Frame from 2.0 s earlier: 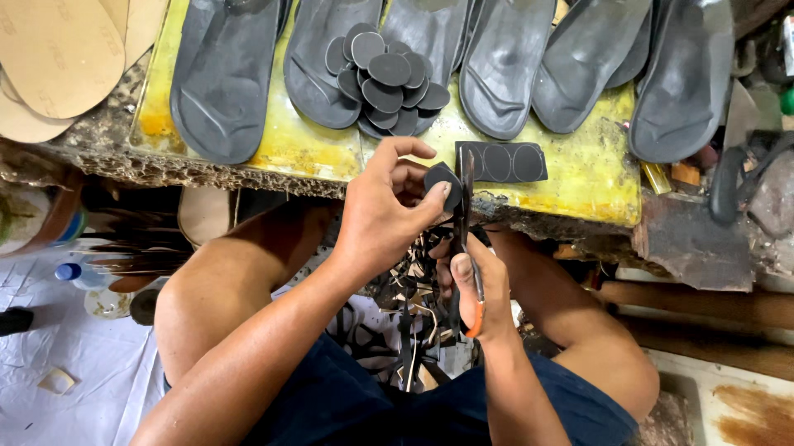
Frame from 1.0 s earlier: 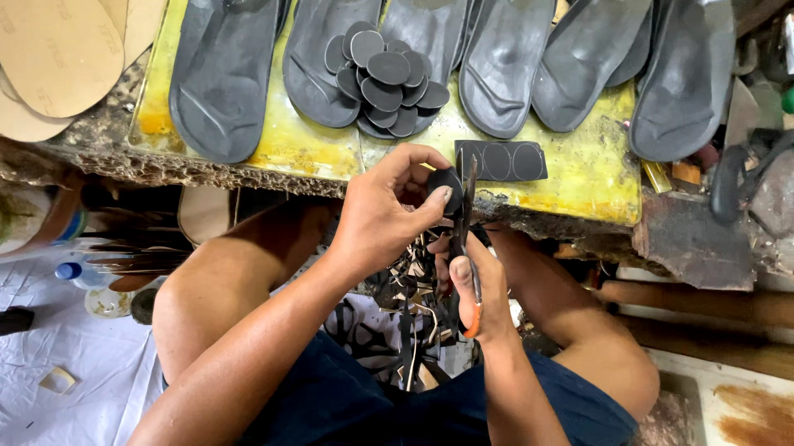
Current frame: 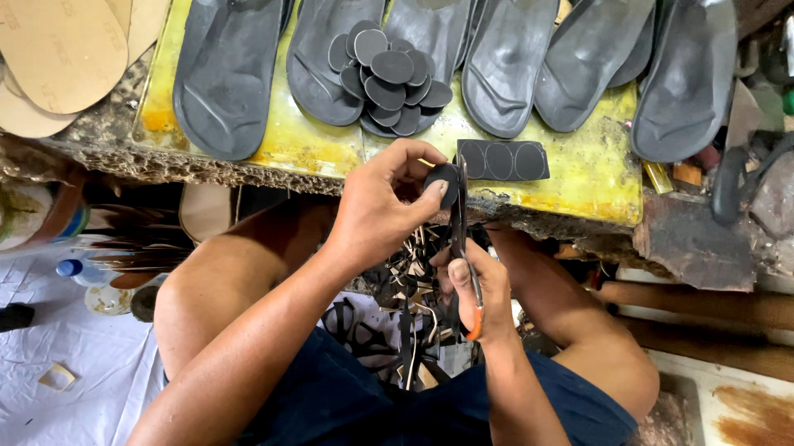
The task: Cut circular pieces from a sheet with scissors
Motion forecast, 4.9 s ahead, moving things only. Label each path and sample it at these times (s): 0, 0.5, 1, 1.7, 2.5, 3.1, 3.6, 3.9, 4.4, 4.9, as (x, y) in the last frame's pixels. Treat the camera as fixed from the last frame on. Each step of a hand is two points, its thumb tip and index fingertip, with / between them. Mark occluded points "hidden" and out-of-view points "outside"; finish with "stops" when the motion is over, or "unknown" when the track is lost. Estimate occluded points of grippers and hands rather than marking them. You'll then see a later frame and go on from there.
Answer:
orange-handled scissors: (462, 244) (464, 245) (463, 245) (465, 244) (510, 265) (533, 311) (534, 271) (502, 275) (502, 245) (497, 240)
black oval piece: (442, 186) (444, 196) (440, 192) (443, 197) (407, 137) (368, 51) stops
black sheet marked with circles: (502, 160) (502, 160) (502, 160) (502, 160) (502, 160) (502, 160) (515, 165) (536, 153) (532, 186) (523, 160)
left hand: (439, 189)/(440, 163) (443, 198)/(451, 174) (439, 195)/(445, 166) (442, 198)/(446, 179) (403, 137)/(410, 122) (346, 19)/outside (490, 181)/(481, 154) (503, 160)/(507, 133) (492, 187)/(501, 153) (479, 166)/(473, 137)
right hand: (450, 260)/(434, 265) (459, 259)/(434, 260) (456, 257)/(438, 263) (452, 261)/(435, 258) (493, 280)/(474, 276) (521, 323)/(504, 320) (519, 282)/(500, 280) (503, 281)/(470, 275) (492, 257)/(473, 246) (485, 245)/(463, 248)

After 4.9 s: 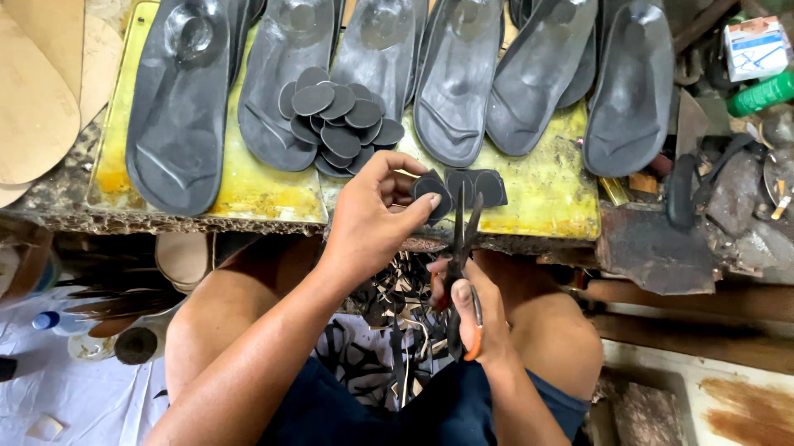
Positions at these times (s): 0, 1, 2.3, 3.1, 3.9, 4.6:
orange-handled scissors: (459, 266) (444, 265) (441, 271) stops
black oval piece: (432, 197) (420, 220) (421, 219) (425, 228) (424, 238) (422, 240)
left hand: (430, 200)/(424, 172) (417, 221)/(398, 201) (418, 228)/(418, 195) (420, 238)/(418, 204) (418, 244)/(429, 210) (414, 246)/(426, 217)
right hand: (446, 274)/(428, 275) (430, 282)/(415, 275) (426, 290)/(413, 284) (429, 287)/(416, 280) (424, 283)/(415, 282) (432, 289)/(415, 288)

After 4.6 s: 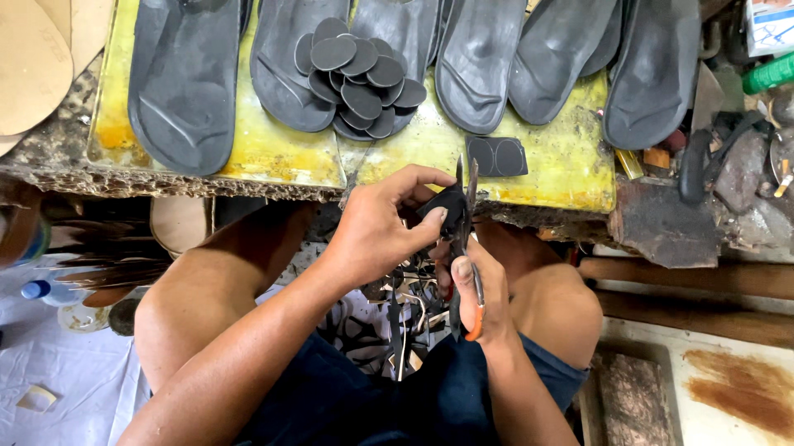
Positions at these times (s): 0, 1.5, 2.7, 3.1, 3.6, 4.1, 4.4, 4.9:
black oval piece: (444, 208) (437, 192) (432, 191) (432, 192) (445, 208) (440, 205) (439, 209) (433, 202)
left hand: (436, 214)/(450, 184) (429, 194)/(426, 163) (426, 197)/(429, 160) (427, 197)/(430, 170) (438, 212)/(446, 182) (434, 208)/(438, 180) (433, 213)/(441, 188) (428, 204)/(443, 181)
right hand: (453, 257)/(431, 258) (443, 261)/(425, 261) (446, 263)/(430, 271) (433, 264)/(421, 265) (447, 260)/(427, 254) (449, 262)/(430, 261) stops

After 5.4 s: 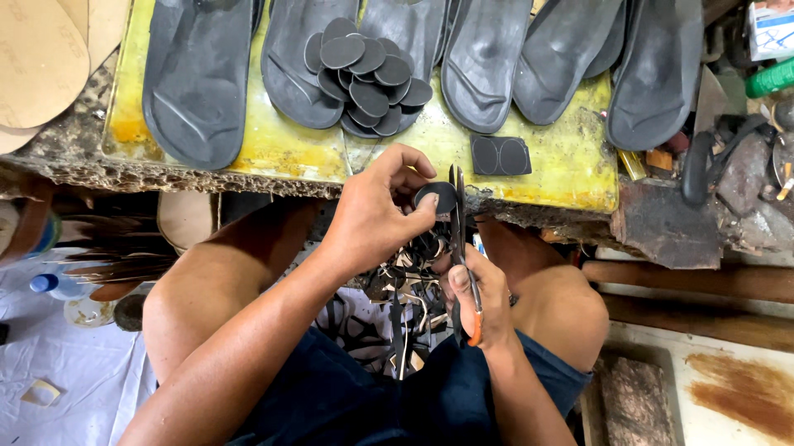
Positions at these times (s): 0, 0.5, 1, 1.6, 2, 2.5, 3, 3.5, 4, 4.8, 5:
orange-handled scissors: (459, 250) (486, 256) (491, 257) (520, 260) (475, 260) (471, 236) (467, 247) (566, 148) (519, 135) (559, 167) (516, 200)
black sheet marked with circles: (501, 155) (501, 155) (501, 155) (508, 156) (496, 149) (486, 172) (484, 151) (485, 164) (486, 163) (515, 137) (515, 137)
black oval piece: (434, 198) (421, 177) (342, 40) (362, 56) stops
black oval piece: hidden hidden hidden hidden hidden hidden (450, 169) (449, 163) (452, 167) (475, 110) (488, 129)
left hand: (431, 200)/(430, 175) (412, 177)/(420, 152) (357, 29)/(357, 15) (489, 176)/(484, 130) (468, 152)/(464, 124) (462, 177)/(460, 150) (447, 173)/(443, 145) (447, 171)/(454, 140) (449, 172)/(456, 143) (480, 114)/(463, 76) (493, 129)/(470, 95)
right hand: (451, 265)/(437, 270) (477, 265)/(449, 267) (483, 268)/(457, 271) (512, 265)/(478, 266) (474, 268)/(449, 259) (460, 246)/(443, 247) (464, 253)/(438, 255) (504, 181)/(531, 157) (488, 158)/(508, 139) (522, 182)/(526, 171) (508, 210)/(478, 201)

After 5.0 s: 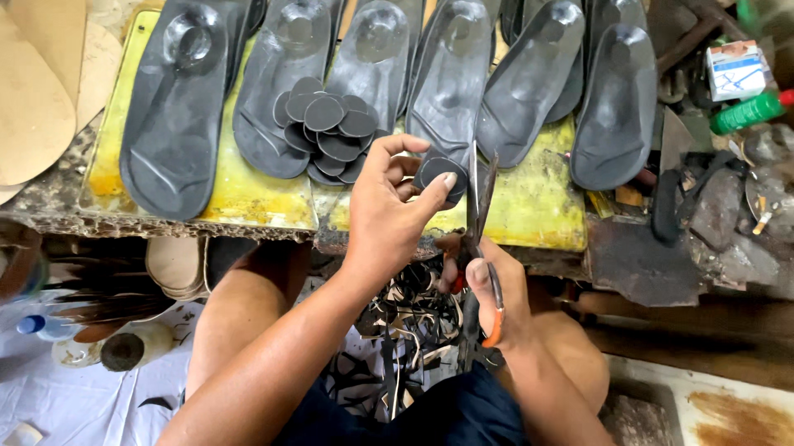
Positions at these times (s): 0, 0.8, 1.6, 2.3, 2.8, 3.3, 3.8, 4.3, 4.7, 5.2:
orange-handled scissors: (474, 245) (466, 238) (459, 251) (450, 261) (447, 274) (443, 269) (448, 273) (447, 279) (444, 282) (452, 273)
black oval piece: (442, 178) (440, 189) (427, 187) (424, 186) (428, 227) (428, 237) (425, 233) (420, 231) (417, 227) (430, 235)
left hand: (445, 179)/(424, 147) (446, 194)/(416, 167) (432, 197)/(419, 159) (420, 197)/(405, 156) (421, 234)/(417, 199) (429, 237)/(427, 207) (427, 237)/(422, 197) (423, 231)/(428, 205) (417, 225)/(424, 197) (431, 239)/(436, 213)
right hand: (464, 256)/(441, 245) (447, 260)/(436, 250) (448, 270)/(432, 266) (440, 278)/(426, 280) (434, 292)/(419, 291) (432, 290)/(415, 284) (435, 289)/(420, 284) (433, 297)/(420, 291) (433, 297)/(418, 297) (433, 282)/(418, 283)

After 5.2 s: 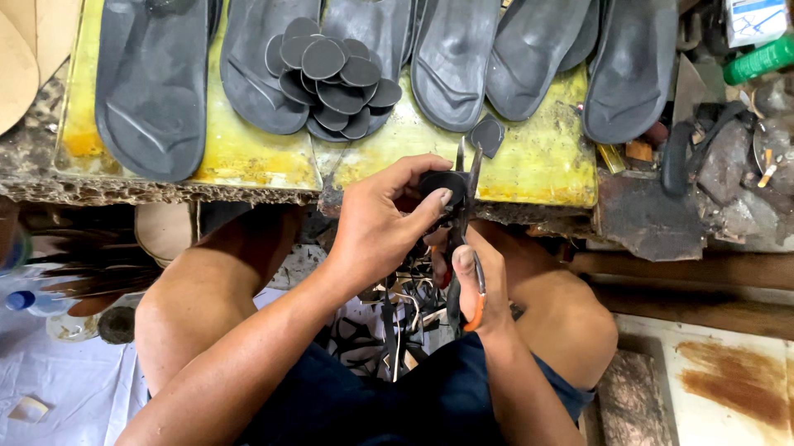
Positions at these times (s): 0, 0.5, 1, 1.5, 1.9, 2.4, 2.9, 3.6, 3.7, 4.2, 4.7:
orange-handled scissors: (463, 230) (459, 239) (460, 240) (454, 243) (455, 237) (454, 240) (460, 238) (461, 242) (458, 244) (511, 231) (538, 104)
black oval piece: (442, 191) (437, 183) (439, 187) (432, 181) (438, 186) (433, 185) (439, 195) (436, 199) (433, 199) (311, 51) (315, 56)
left hand: (442, 195)/(447, 167) (431, 189)/(422, 155) (431, 190)/(436, 160) (427, 184)/(432, 149) (429, 189)/(429, 160) (430, 187)/(430, 161) (433, 198)/(441, 168) (429, 199)/(438, 173) (426, 196)/(432, 172) (317, 44)/(326, 34) (331, 92)/(339, 71)
right hand: (445, 239)/(426, 242) (452, 251)/(432, 254) (453, 255)/(430, 255) (443, 256)/(427, 261) (446, 253)/(426, 253) (441, 255)/(426, 261) (452, 248)/(431, 252) (454, 258)/(434, 258) (454, 261)/(436, 265) (499, 250)/(475, 250) (502, 135)/(542, 128)

